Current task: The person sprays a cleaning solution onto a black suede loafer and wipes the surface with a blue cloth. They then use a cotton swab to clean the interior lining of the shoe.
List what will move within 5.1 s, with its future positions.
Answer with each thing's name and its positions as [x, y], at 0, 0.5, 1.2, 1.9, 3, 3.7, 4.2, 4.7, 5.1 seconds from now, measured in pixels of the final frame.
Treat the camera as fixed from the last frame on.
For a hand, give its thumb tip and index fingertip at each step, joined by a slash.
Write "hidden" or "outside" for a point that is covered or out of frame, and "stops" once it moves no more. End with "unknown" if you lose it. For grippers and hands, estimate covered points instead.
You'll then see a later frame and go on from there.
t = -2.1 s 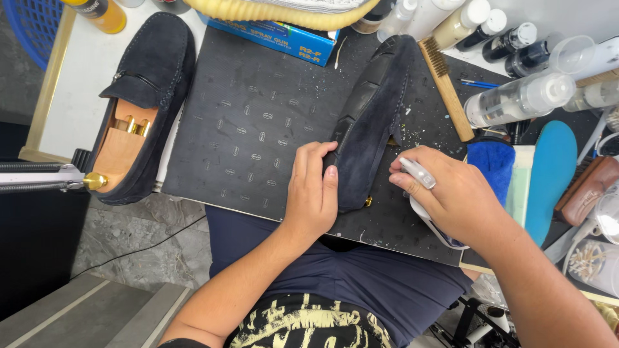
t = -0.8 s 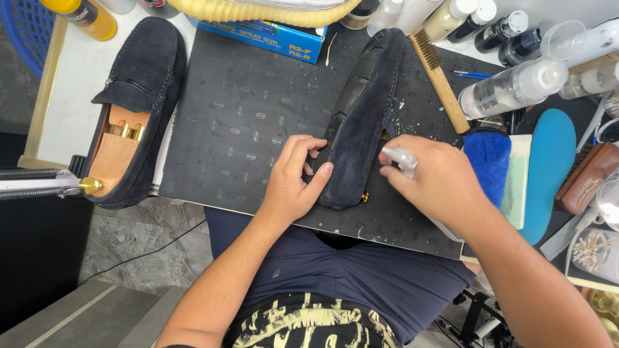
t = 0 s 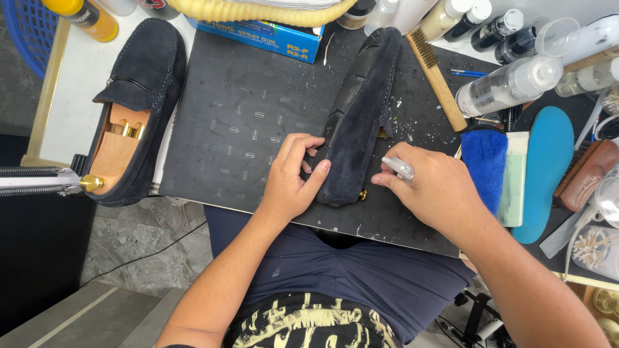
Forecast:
white trigger spray bottle: [411, 184] [402, 189] [436, 208] [435, 208] [392, 218] [374, 217] [368, 208] [383, 195] [399, 199]
left hand: [327, 162]/[323, 140] [328, 162]/[322, 140] [329, 163]/[323, 141] [328, 163]/[323, 141] [326, 161]/[321, 142] [289, 147]/[296, 140] [292, 148]/[299, 141] [297, 148]/[302, 141] [297, 148]/[304, 143]
right hand: [375, 181]/[389, 168] [367, 194]/[381, 175] [389, 172]/[386, 162] [390, 170]/[388, 163] [364, 228]/[370, 201] [346, 231]/[353, 204] [340, 220]/[348, 195] [349, 198]/[355, 182] [359, 185]/[361, 170]

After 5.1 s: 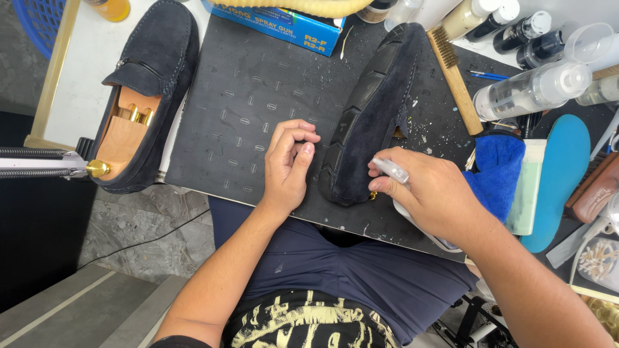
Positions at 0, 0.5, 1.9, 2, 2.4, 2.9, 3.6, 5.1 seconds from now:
black suede loafer with shoe tree: [373, 114] [373, 114] [373, 114] [373, 114] [373, 114] [382, 104] [387, 96] [431, 87]
white trigger spray bottle: [414, 201] [414, 204] [407, 193] [407, 188] [428, 189] [490, 206] [461, 221] [454, 242]
left hand: [311, 143]/[317, 138] [311, 144]/[316, 139] [315, 145]/[323, 147] [313, 144]/[323, 147] [315, 144]/[322, 144] [387, 174]/[339, 107] [394, 101]/[387, 100] [458, 87]/[425, 88]
right hand: [373, 184]/[376, 169] [374, 194]/[378, 178] [366, 182]/[374, 167] [367, 173]/[374, 158] [387, 152]/[391, 136] [499, 198]/[544, 179] [441, 227]/[457, 182] [440, 216]/[450, 185]

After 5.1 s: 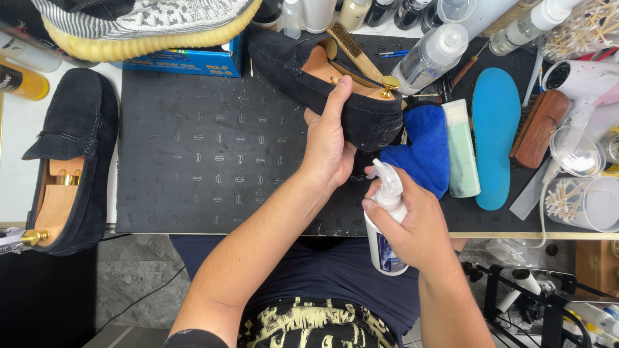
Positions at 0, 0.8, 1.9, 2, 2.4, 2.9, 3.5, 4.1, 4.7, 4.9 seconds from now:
black suede loafer with shoe tree: [327, 87] [316, 108] [257, 146] [256, 147] [255, 146] [254, 131] [247, 131] [240, 134] [237, 140] [239, 144]
white trigger spray bottle: [387, 227] [393, 234] [352, 216] [350, 213] [351, 215] [334, 223] [325, 197] [366, 163] [378, 81] [378, 81]
blue cloth: [421, 150] [421, 150] [421, 150] [421, 150] [421, 150] [421, 150] [421, 150] [421, 150] [421, 150] [408, 146]
left hand: [343, 82]/[332, 87] [332, 128]/[322, 113] [214, 140]/[227, 124] [198, 136]/[211, 115] [207, 171]/[200, 148] [184, 142]/[199, 135] [182, 151]/[204, 150] [171, 152]/[188, 142] [171, 148]/[155, 131] [167, 136]/[155, 118]
right hand: [367, 206]/[370, 174] [377, 220]/[375, 184] [321, 185]/[312, 162] [322, 178]/[312, 158] [324, 182]/[317, 169] [308, 200]/[304, 192] [307, 156]/[300, 130] [364, 122]/[362, 91] [378, 120]/[413, 79] [389, 180]/[399, 149]

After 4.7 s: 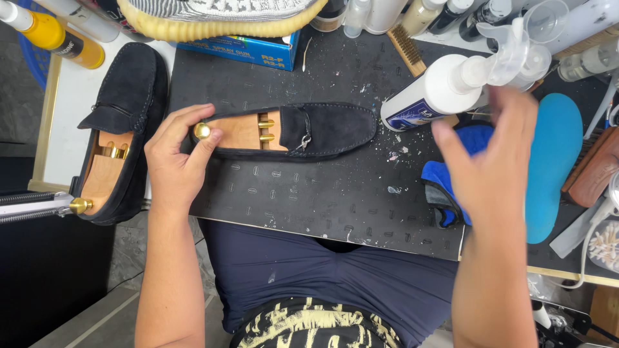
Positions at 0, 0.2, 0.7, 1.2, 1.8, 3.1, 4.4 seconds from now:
black suede loafer with shoe tree: [285, 131] [285, 136] [283, 138] [275, 139] [275, 139] [212, 152] [181, 125]
blue cloth: [455, 174] [457, 164] [362, 139] [294, 173] [42, 96] [246, 195] [289, 175]
left hand: [220, 130]/[208, 110] [218, 117]/[210, 97] [232, 111]/[213, 72] [202, 137]/[183, 92] [123, 176]/[105, 179] [166, 189]/[150, 196] [198, 200]/[185, 200]
right hand: [437, 135]/[485, 98] [430, 196]/[448, 167] [349, 168]/[350, 140] [309, 212]/[295, 187] [62, 109]/[45, 94] [292, 150]/[288, 128] [312, 202]/[310, 175]

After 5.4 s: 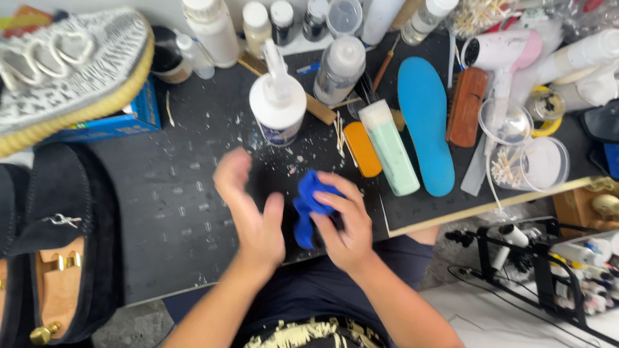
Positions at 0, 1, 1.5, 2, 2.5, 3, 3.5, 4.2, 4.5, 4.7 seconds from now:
white trigger spray bottle: [278, 104] [375, 117] [488, 23] [468, 23] [456, 27] stops
blue cloth: [312, 206] [353, 176] [312, 169] [224, 158] [235, 133] [233, 160] [250, 157] [232, 161] stops
bunch of used cotton swabs: [339, 133] [339, 133] [339, 133] [339, 133] [339, 133] [332, 125] [318, 148] [305, 152] [313, 149] [322, 152]
left hand: [282, 191]/[240, 152] [330, 197]/[312, 152] [335, 191]/[324, 179] [234, 131]/[225, 137] [252, 141]/[247, 128] [257, 163]/[251, 158] [259, 158]/[252, 151] [275, 153]/[274, 146] [284, 158]/[287, 149] [305, 170]/[304, 163]
right hand: [312, 210]/[313, 188] [346, 147]/[363, 112] [468, 20]/outside [455, 33]/outside [319, 171]/[324, 149] [327, 143]/[330, 124] [324, 165]/[323, 142] [313, 162]/[312, 148] [312, 155]/[312, 143] [319, 153]/[315, 144]

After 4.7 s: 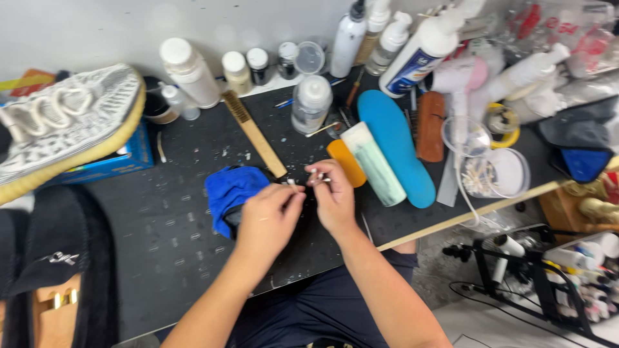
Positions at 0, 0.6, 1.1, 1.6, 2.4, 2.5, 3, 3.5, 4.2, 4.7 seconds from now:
bunch of used cotton swabs: [318, 177] [316, 175] [326, 178] [317, 188] hidden hidden hidden [294, 183] [371, 162] [493, 28]
left hand: [301, 195]/[300, 188] [310, 193]/[308, 186] [289, 186]/[291, 177] [316, 190]/[324, 174] [314, 200]/[322, 185] [314, 202]/[320, 185] [314, 205]/[312, 196] [285, 186]/[283, 179] [296, 190]/[293, 177] [297, 188]/[296, 184]
right hand: [315, 179]/[310, 171] [315, 185]/[315, 156] [329, 171]/[323, 163] [315, 193]/[308, 172] [293, 196]/[309, 163] [294, 193]/[309, 160] [295, 199]/[301, 170] [305, 186]/[302, 179] [394, 170]/[393, 168] [495, 32]/[495, 27]

